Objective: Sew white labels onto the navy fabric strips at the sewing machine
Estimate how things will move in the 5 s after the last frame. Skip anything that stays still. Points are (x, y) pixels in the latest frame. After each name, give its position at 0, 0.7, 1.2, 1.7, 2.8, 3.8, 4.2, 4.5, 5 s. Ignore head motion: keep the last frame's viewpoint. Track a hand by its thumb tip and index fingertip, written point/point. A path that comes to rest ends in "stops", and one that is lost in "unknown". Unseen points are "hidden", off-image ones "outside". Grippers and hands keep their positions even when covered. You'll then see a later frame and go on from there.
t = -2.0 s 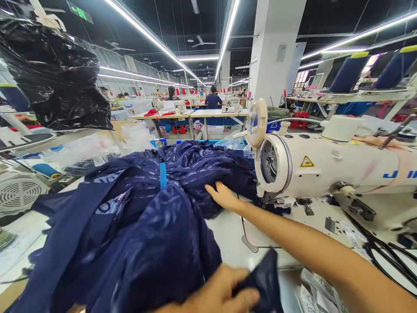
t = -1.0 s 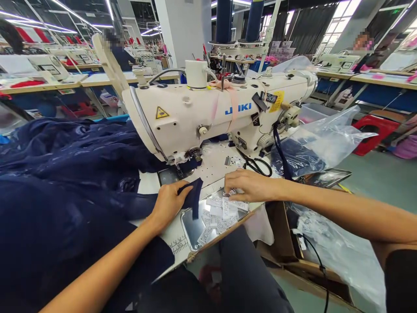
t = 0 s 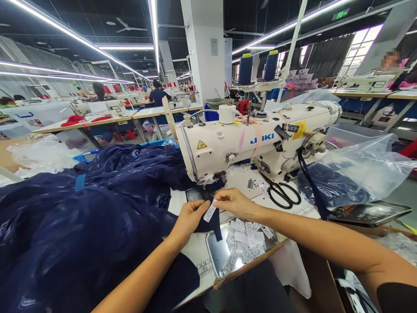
navy fabric piece with strip: (210, 221) (209, 220) (198, 191) (210, 205) (200, 209) (204, 206) (204, 207) (202, 211) (207, 202)
white printed label: (210, 211) (210, 206) hidden hidden hidden (204, 202) (203, 203) hidden hidden
small navy fabric scrap: hidden hidden hidden (211, 188) (214, 203) hidden hidden (215, 189) hidden
left hand: (214, 202)/(212, 214) (216, 204)/(213, 208) (196, 195)/(197, 196) (210, 207)/(209, 213) (198, 211)/(197, 219) (204, 210)/(205, 209) (205, 211)/(204, 215) (200, 219)/(199, 219) (208, 207)/(211, 209)
right hand: (212, 205)/(216, 208) (210, 199)/(213, 202) (235, 163)/(229, 162) unknown

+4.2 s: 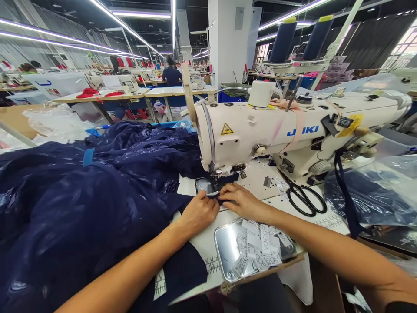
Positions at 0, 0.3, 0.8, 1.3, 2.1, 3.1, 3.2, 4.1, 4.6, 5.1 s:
navy fabric piece with strip: (214, 199) (212, 203) (217, 194) (218, 192) (217, 186) (210, 183) (210, 184) (211, 184) (210, 183) (208, 181)
left hand: (215, 203)/(213, 207) (209, 212)/(207, 211) (218, 199)/(220, 202) (217, 196)/(220, 199) (220, 195)/(222, 191) (205, 189)/(211, 188) (208, 190)/(212, 190) (209, 194)/(217, 193) (205, 189)/(215, 188) (208, 188)/(209, 185)
right hand: (222, 202)/(217, 202) (227, 205)/(219, 203) (229, 191)/(218, 188) (229, 188)/(218, 185) (227, 183)/(217, 181) (224, 194)/(217, 193) (224, 194)/(216, 193) (224, 195)/(217, 191) (221, 199)/(216, 186) (219, 189)/(218, 179)

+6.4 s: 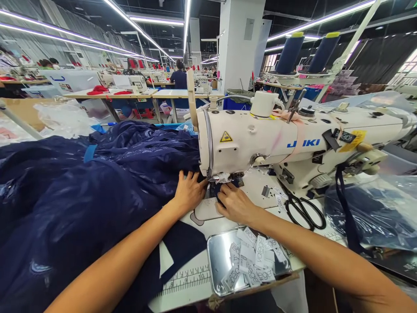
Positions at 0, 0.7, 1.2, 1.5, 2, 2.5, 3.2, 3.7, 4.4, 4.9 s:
navy fabric piece with strip: (199, 179) (190, 181) (190, 181) (190, 181) hidden hidden hidden hidden hidden hidden
navy fabric piece with strip: (186, 243) (197, 237) (237, 202) (220, 203) (228, 208) (217, 215) (221, 231) (224, 235) (216, 237) (204, 233)
white printed label: hidden hidden hidden hidden hidden hidden (217, 206) (216, 210) (212, 210) (205, 206)
small navy fabric scrap: (216, 190) (221, 187) (225, 187) stops
left hand: (203, 186)/(207, 181) (194, 210)/(198, 205) (223, 200)/(224, 202) (212, 198)/(210, 200) (219, 201)/(217, 204) (218, 204)/(216, 207) (221, 203)/(217, 213) (224, 208)/(219, 217) (222, 211)/(217, 208) (213, 204)/(208, 206)
right hand: (217, 203)/(220, 200) (225, 193)/(225, 191) (226, 192)/(226, 192) (244, 198)/(241, 200) (265, 258)/(266, 258) (267, 241)/(253, 242) (219, 199)/(218, 204) (221, 200)/(220, 199) (219, 200)/(221, 204) (227, 192)/(226, 192)

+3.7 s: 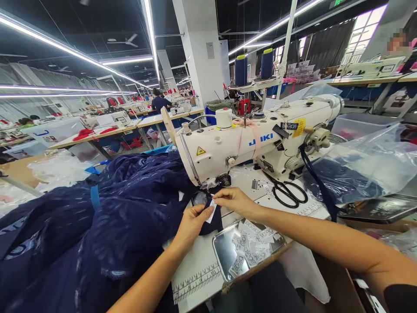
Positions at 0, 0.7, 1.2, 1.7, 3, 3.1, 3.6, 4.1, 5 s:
navy fabric piece with strip: (211, 223) (210, 224) (202, 224) (212, 207) (208, 214) (208, 213) (211, 208) (211, 209) (215, 207)
white printed label: (211, 211) (208, 212) (202, 211) hidden hidden hidden (208, 205) (208, 206) hidden
small navy fabric scrap: (220, 190) (220, 190) (220, 190) (220, 190) (214, 198) (213, 198) hidden hidden hidden
left hand: (217, 208)/(215, 217) (216, 210)/(213, 210) (208, 207)/(205, 211) (212, 206)/(211, 215) (207, 215)/(207, 222) (205, 216)/(206, 222) (208, 212)/(209, 213) (209, 212)/(210, 215) (211, 212)/(217, 215)
right hand: (214, 202)/(213, 202) (213, 203)/(215, 206) (220, 195)/(220, 195) (243, 161)/(237, 159) (216, 207)/(218, 205) (217, 204)/(219, 205) (215, 204)/(219, 208) (215, 204)/(216, 208) (222, 201)/(215, 200)

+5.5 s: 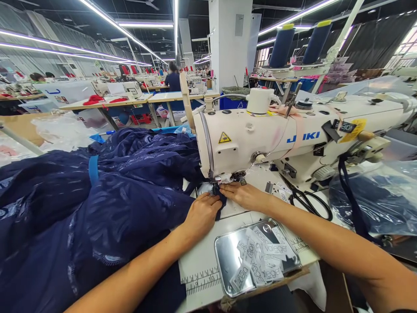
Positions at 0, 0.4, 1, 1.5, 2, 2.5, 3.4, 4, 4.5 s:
navy fabric piece with strip: (220, 200) (220, 200) (220, 197) (211, 194) (214, 190) (212, 190) (213, 189) (210, 187) (203, 182)
left hand: (216, 205)/(221, 207) (217, 204)/(221, 206) (217, 199)/(222, 200) (201, 197)/(209, 196) (213, 199)/(215, 200) (207, 204)/(219, 201) (204, 199)/(217, 196) (208, 194)/(207, 196) (207, 192)/(210, 186)
right hand: (231, 196)/(219, 192) (231, 195)/(219, 192) (229, 190)/(218, 188) (223, 202)/(221, 197) (226, 198)/(218, 198) (225, 201)/(219, 199) (222, 206)/(218, 194) (222, 194)/(219, 183) (235, 204)/(230, 196)

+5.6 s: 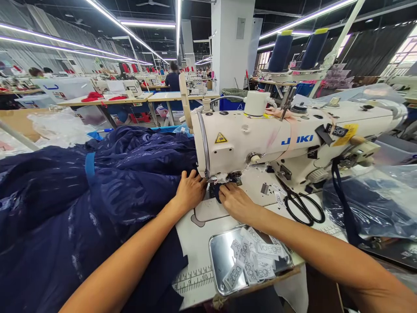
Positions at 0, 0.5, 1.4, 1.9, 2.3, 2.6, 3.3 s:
navy fabric piece with strip: (199, 177) (194, 177) (152, 206) hidden hidden hidden hidden
navy fabric piece with strip: hidden hidden (156, 282) (177, 236) (190, 209) (202, 229) (226, 210)
small navy fabric scrap: (216, 192) (223, 187) (228, 187) stops
left hand: (205, 186)/(206, 184) (201, 197)/(202, 196) (149, 247)/(154, 247) unknown
right hand: (226, 199)/(222, 198) (232, 188)/(229, 188) (161, 233)/(156, 214) (152, 190)/(150, 190) (155, 170)/(153, 171) (200, 204)/(195, 200) (267, 248)/(259, 246)

